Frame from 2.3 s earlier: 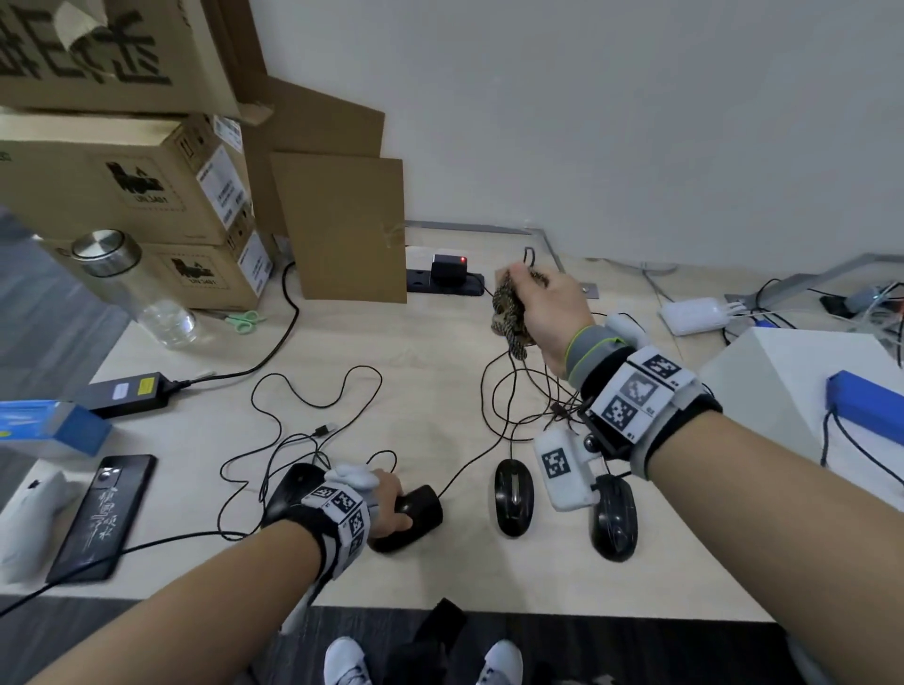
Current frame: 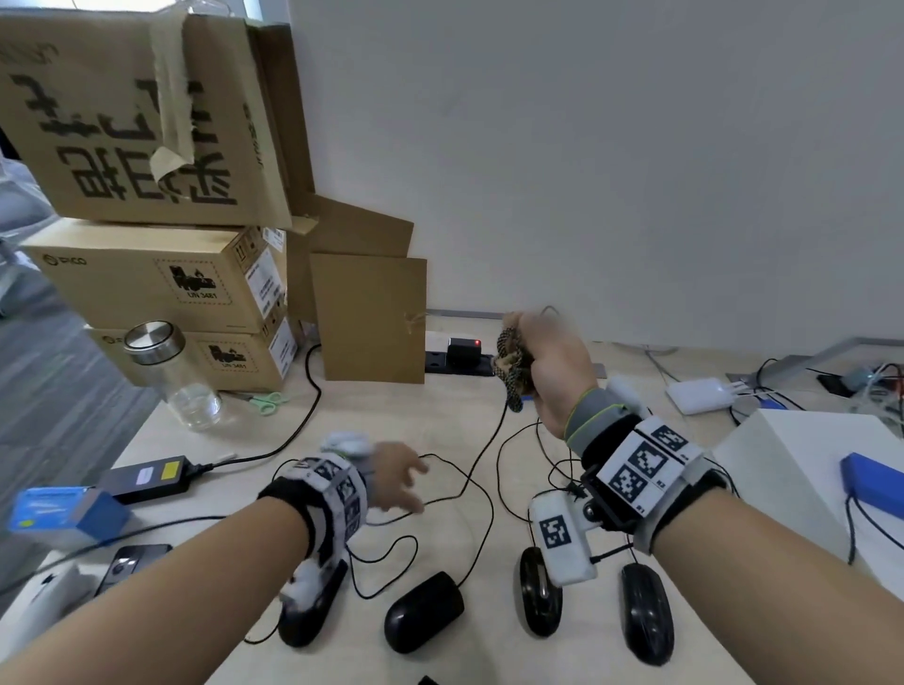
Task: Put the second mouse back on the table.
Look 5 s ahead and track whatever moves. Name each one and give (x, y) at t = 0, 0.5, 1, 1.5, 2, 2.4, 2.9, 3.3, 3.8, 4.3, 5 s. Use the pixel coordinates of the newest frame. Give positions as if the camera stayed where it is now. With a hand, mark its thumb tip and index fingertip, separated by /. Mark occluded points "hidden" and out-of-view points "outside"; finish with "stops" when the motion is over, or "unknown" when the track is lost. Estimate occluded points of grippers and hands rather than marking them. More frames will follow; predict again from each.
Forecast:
brown patterned cloth: (513, 364) (498, 392) (529, 322) (501, 371) (535, 351) (519, 363) (541, 356) (509, 392) (521, 385) (502, 405) (509, 404)
left hand: (424, 502)/(425, 477) (474, 419)/(458, 431) (417, 495)/(399, 490) (481, 381)/(475, 407) (410, 492)/(400, 490) (501, 373)/(508, 392) (491, 469)/(469, 487) (503, 394)/(508, 391) (494, 450)/(481, 458) (480, 380)/(473, 373) (465, 364)/(469, 354)
right hand: (527, 316)/(506, 326) (509, 346)/(489, 355) (545, 274)/(523, 282) (512, 323)/(494, 331) (548, 309)/(536, 317) (529, 324)/(510, 332) (556, 318)/(537, 322) (519, 338)/(499, 345) (534, 338)/(516, 349) (509, 366)/(480, 372) (515, 389)/(501, 380)

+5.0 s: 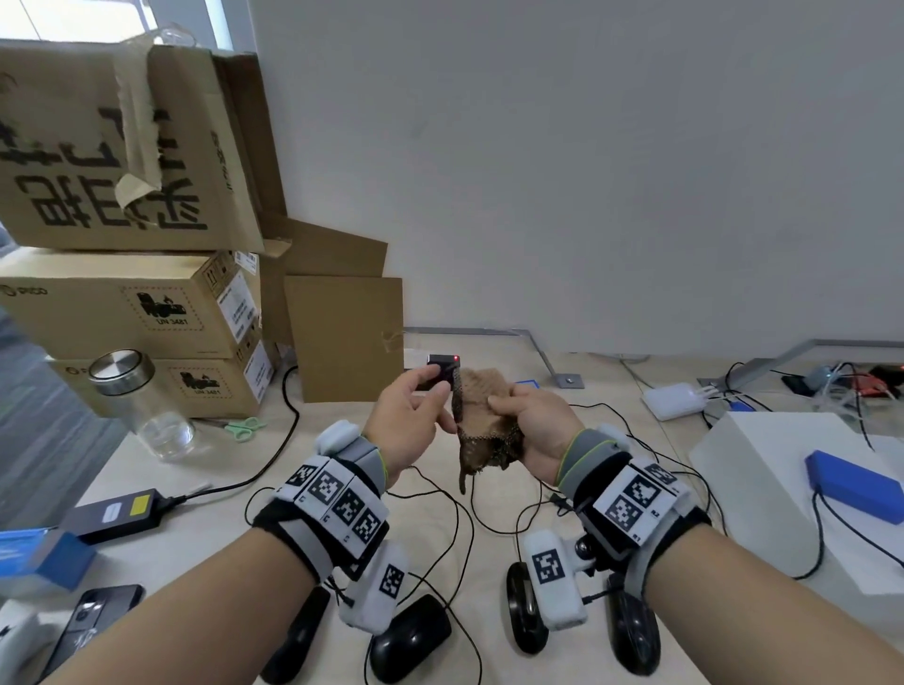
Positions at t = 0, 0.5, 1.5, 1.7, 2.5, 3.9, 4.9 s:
brown patterned cloth: (486, 419) (479, 417) (481, 409) (481, 417) (506, 408) (502, 392) (464, 436)
left hand: (440, 382)/(444, 372) (441, 368)/(437, 360) (468, 384)/(466, 403) (473, 389)/(464, 413) (429, 379)/(437, 387) (459, 388)/(455, 405) (447, 430)/(456, 433)
right hand: (491, 404)/(477, 395) (492, 397)/(477, 395) (474, 376)/(459, 370) (479, 364)/(460, 384) (524, 358)/(497, 370) (520, 346)/(502, 356) (467, 389)/(462, 406)

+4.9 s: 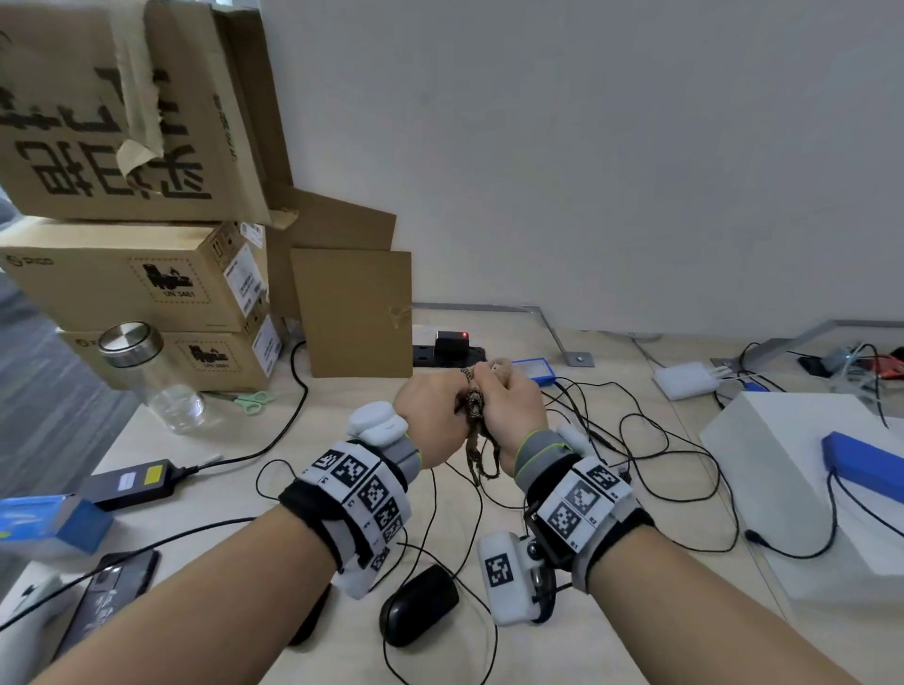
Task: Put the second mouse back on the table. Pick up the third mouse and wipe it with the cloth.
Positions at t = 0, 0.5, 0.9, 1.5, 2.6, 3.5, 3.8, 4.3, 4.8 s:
brown patterned cloth: (475, 412) (510, 468) (504, 550) (574, 537) (577, 496) (485, 428) (450, 392) (445, 389) (460, 371)
matte black wired mouse: (418, 605) (418, 605) (435, 602) (372, 591) stops
glossy black wired mouse: (542, 585) (542, 585) (542, 585) (542, 585) (525, 459) (469, 423) (441, 431) (431, 401) (443, 380)
left hand: (458, 406)/(466, 410) (415, 536)/(407, 539) (436, 628)/(432, 579) (475, 542)/(443, 496) (524, 474)/(487, 446) (423, 370)/(489, 391) (402, 350)/(475, 377) (395, 337)/(468, 366) (404, 327)/(474, 359)
right hand: (478, 365)/(473, 383) (508, 433)/(504, 454) (493, 521)/(512, 540) (567, 497)/(580, 519) (584, 465)/(575, 463) (481, 384)/(467, 362) (440, 422)/(423, 387) (439, 388)/(428, 368) (453, 376)/(449, 353)

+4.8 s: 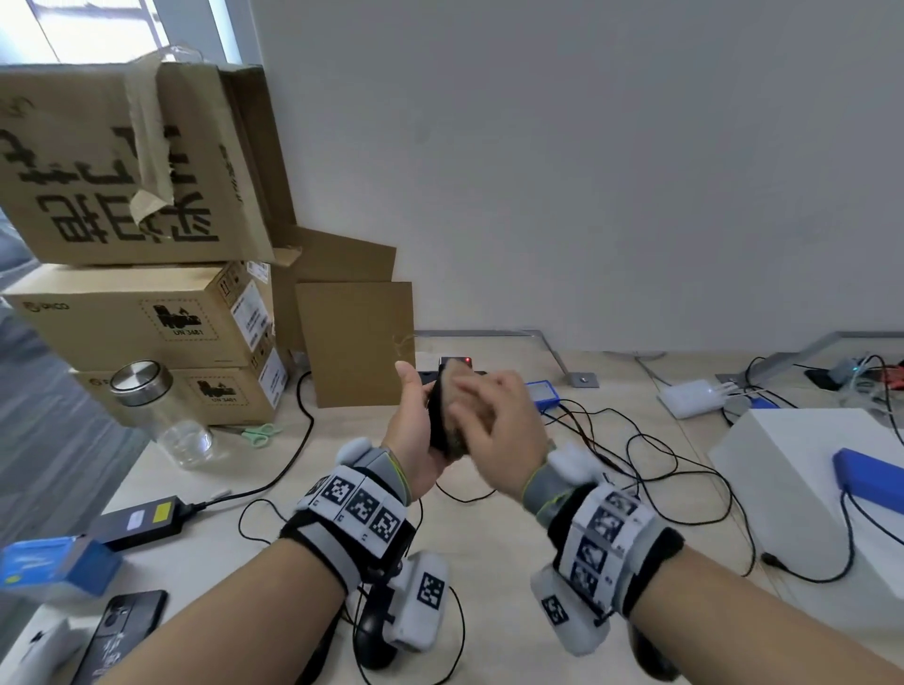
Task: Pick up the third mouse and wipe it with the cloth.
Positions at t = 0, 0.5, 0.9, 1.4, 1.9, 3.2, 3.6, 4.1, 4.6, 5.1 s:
brown patterned cloth: (460, 401) (454, 394) (526, 399) (452, 430) (484, 426) (466, 401) (478, 388) (497, 391) (470, 415) (529, 381)
glossy black wired mouse: (442, 414) (447, 431) (468, 413) (433, 427) (452, 423) (452, 429) (459, 408) (468, 416) (454, 439) (475, 415)
left hand: (405, 359)/(474, 388) (408, 358)/(484, 384) (484, 438)/(472, 404) (439, 424)/(437, 429) (469, 428)/(461, 413) (429, 366)/(478, 379) (443, 376)/(465, 387) (455, 384)/(482, 403) (449, 382)/(483, 396) (470, 394)/(480, 398)
right hand: (454, 406)/(449, 383) (459, 400)/(447, 381) (534, 359)/(523, 364) (447, 426)/(443, 407) (481, 399)/(477, 399) (448, 413)/(439, 397) (474, 394)/(472, 384) (493, 382)/(492, 379) (457, 415)/(459, 403) (546, 337)/(535, 344)

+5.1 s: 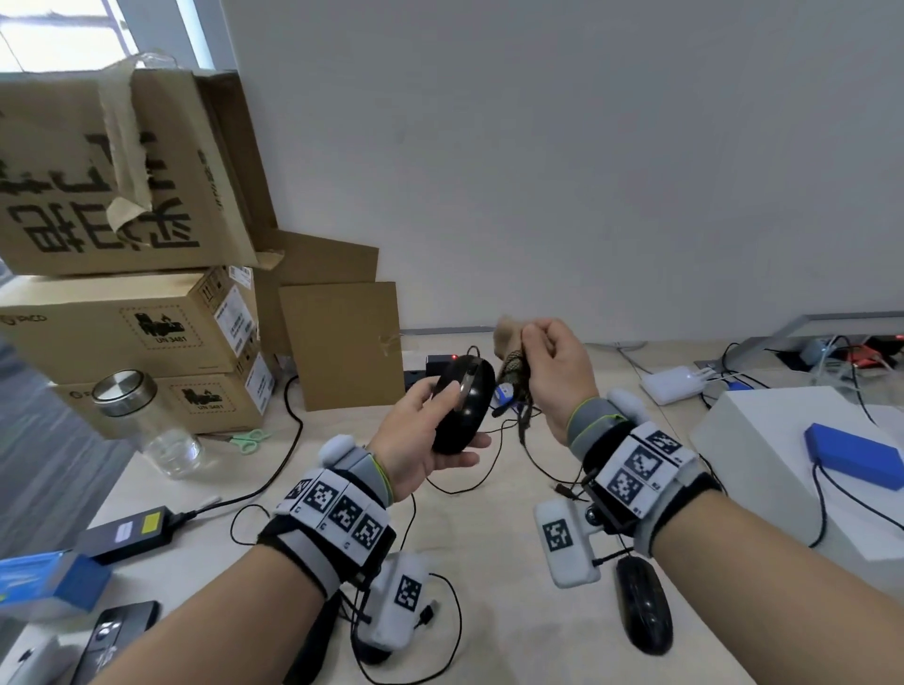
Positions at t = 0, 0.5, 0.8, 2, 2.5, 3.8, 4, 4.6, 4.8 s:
brown patterned cloth: (513, 370) (456, 392) (462, 391) (450, 380) (464, 367) (484, 417) (484, 382) (472, 413) (516, 366)
glossy black wired mouse: (462, 404) (447, 433) (448, 433) (441, 425) (451, 412) (457, 417) (462, 417) (464, 423) (484, 410)
left hand: (456, 385)/(467, 389) (413, 366)/(480, 402) (412, 368)/(483, 402) (405, 358)/(481, 385) (442, 371)/(465, 381) (446, 382)/(477, 402) (448, 382)/(478, 404) (459, 379)/(484, 400) (466, 382)/(496, 411)
right hand: (527, 327)/(518, 334) (462, 434)/(438, 403) (465, 427)/(447, 399) (444, 425)/(421, 401) (472, 383)/(461, 351) (481, 396)/(466, 385) (483, 387)/(472, 385) (470, 399)/(470, 398) (512, 363)/(518, 360)

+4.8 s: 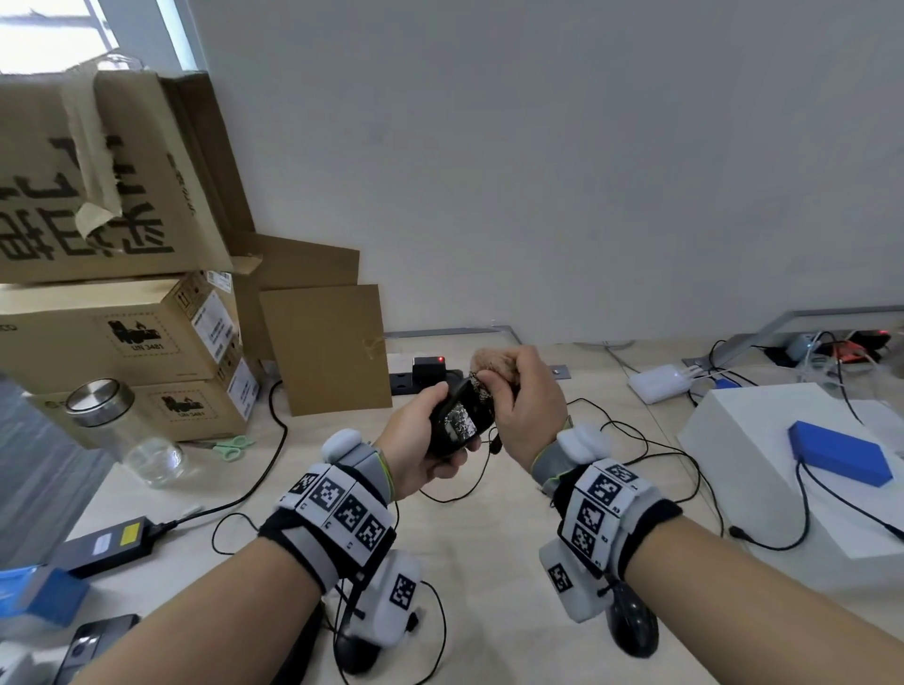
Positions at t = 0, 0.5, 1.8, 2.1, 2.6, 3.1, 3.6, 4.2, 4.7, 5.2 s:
brown patterned cloth: (493, 370) (497, 366) (508, 374) (486, 377) (481, 374) (489, 380) (472, 409) (427, 423) (496, 423) (467, 388)
glossy black wired mouse: (462, 415) (471, 411) (451, 407) (449, 408) (461, 420) (469, 420) (449, 413) stops
left hand: (443, 387)/(474, 416) (449, 380)/(479, 405) (442, 377)/(458, 398) (433, 367)/(463, 381) (417, 356)/(483, 380) (473, 380)/(482, 388) (467, 429)/(464, 402) (444, 425)/(445, 409) (470, 422)/(451, 400) (432, 369)/(468, 369)
right hand: (488, 368)/(495, 364) (494, 366)/(484, 357) (505, 364)/(501, 358) (483, 383)/(475, 361) (484, 371)/(466, 376) (497, 379)/(478, 369) (475, 402)/(459, 404) (420, 422)/(409, 406) (517, 388)/(501, 391) (459, 388)/(444, 373)

